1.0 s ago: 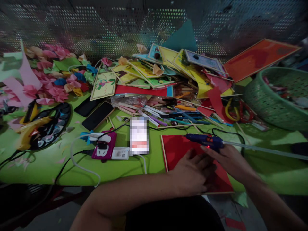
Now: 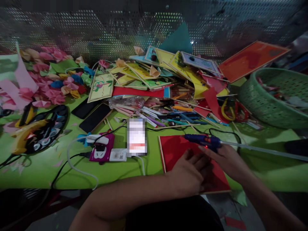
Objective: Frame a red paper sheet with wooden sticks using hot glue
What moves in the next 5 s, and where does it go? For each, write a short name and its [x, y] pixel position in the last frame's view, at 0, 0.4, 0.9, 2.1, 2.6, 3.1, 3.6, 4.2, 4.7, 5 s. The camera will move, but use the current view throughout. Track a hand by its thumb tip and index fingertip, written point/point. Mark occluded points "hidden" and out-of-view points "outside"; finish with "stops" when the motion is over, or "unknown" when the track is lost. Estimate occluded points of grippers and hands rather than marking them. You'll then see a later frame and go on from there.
blue hot glue gun: [208, 141] [212, 142] [210, 142] [210, 142] [214, 142] [214, 143] [215, 143] [218, 143] [217, 143] [225, 143]
left hand: [212, 185]/[212, 165] [213, 184]/[213, 166] [212, 184]/[213, 167] [212, 184]/[213, 166] [212, 183]/[213, 165] [211, 182]/[212, 165] [210, 181]/[212, 166] [212, 182]/[211, 166] [212, 182]/[211, 166] [215, 166]/[213, 152]
right hand: [200, 146]/[204, 154] [204, 147]/[207, 154] [203, 146]/[206, 152] [201, 147]/[206, 155] [205, 147]/[207, 153] [205, 147]/[207, 154] [206, 148]/[208, 153] [209, 149]/[205, 147] [207, 149]/[205, 148] [217, 147]/[209, 142]

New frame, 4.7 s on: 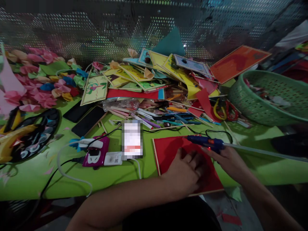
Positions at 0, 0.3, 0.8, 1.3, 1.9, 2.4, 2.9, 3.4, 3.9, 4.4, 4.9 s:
blue hot glue gun: [210, 142] [217, 142] [212, 140] [211, 142] [220, 148] [223, 142] [211, 143] stops
left hand: [207, 181]/[205, 165] [209, 165]/[207, 152] [228, 165]/[217, 158] [229, 166]/[216, 160] [231, 176]/[226, 166] [201, 172]/[207, 158] [201, 174]/[205, 158] [201, 174]/[206, 158] stops
right hand: [201, 148]/[200, 148] [209, 146]/[203, 142] [243, 158]/[232, 148] [250, 153]/[247, 153] [217, 154]/[206, 154] [214, 148]/[214, 154] [203, 146]/[199, 143] [201, 148]/[198, 143] [202, 148]/[199, 143] [203, 148]/[200, 145] [202, 150]/[199, 147]

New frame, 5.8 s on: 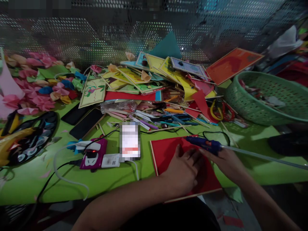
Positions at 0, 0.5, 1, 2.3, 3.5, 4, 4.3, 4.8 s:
blue hot glue gun: [208, 144] [210, 145] [209, 145] [214, 145] [218, 146] [220, 147] stops
left hand: [198, 177]/[203, 158] [199, 176]/[203, 159] [199, 175]/[202, 158] [200, 175]/[203, 158] [202, 177]/[198, 162] stops
right hand: [200, 149]/[199, 149] [202, 149]/[199, 149] [200, 149]/[201, 153] [205, 149]/[205, 151] [210, 149]/[211, 154] [211, 150]/[211, 152] stops

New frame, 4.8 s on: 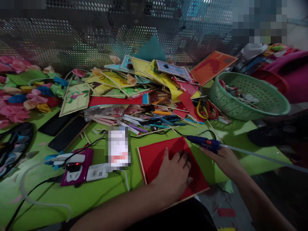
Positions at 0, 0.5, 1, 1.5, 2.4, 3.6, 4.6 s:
blue hot glue gun: [207, 144] [207, 144] [207, 145] [205, 145] [201, 145] [199, 145] [211, 144]
right hand: [200, 148]/[201, 152] [200, 149]/[201, 151] [200, 149]/[201, 151] [199, 149]/[200, 151] [195, 149]/[197, 152] [193, 151]/[192, 151] [199, 149]/[199, 148]

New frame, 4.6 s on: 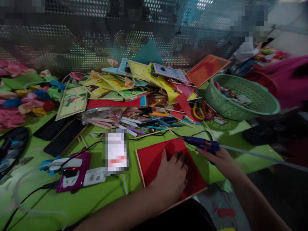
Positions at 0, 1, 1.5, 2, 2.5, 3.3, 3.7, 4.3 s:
blue hot glue gun: [205, 144] [229, 138] [231, 137] stops
thin wooden stick: [150, 134] [150, 134] [150, 134] [155, 135] [163, 142] [162, 144] stops
left hand: [188, 178]/[187, 163] [191, 177]/[189, 160] [189, 176]/[188, 161] [187, 161]/[185, 150] [136, 135]/[138, 136] [139, 144]/[140, 145] [142, 147]/[142, 149] [142, 148]/[142, 149]
right hand: [196, 150]/[195, 149] [229, 135]/[235, 146] [187, 129]/[181, 127] [175, 129]/[173, 129] [183, 137]/[182, 138] [182, 140]/[180, 140] [179, 139]/[178, 139] [179, 137]/[177, 139]

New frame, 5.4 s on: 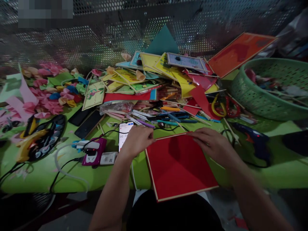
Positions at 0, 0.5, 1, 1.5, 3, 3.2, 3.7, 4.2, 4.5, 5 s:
right hand: [196, 137]/[188, 135] [192, 139]/[184, 136] [190, 141]/[183, 137] [191, 141]/[182, 137] [190, 141]/[183, 136] [190, 141]/[182, 137] [198, 134]/[194, 135] [194, 137]/[186, 136] [194, 138]/[186, 136] [192, 140]/[185, 137]

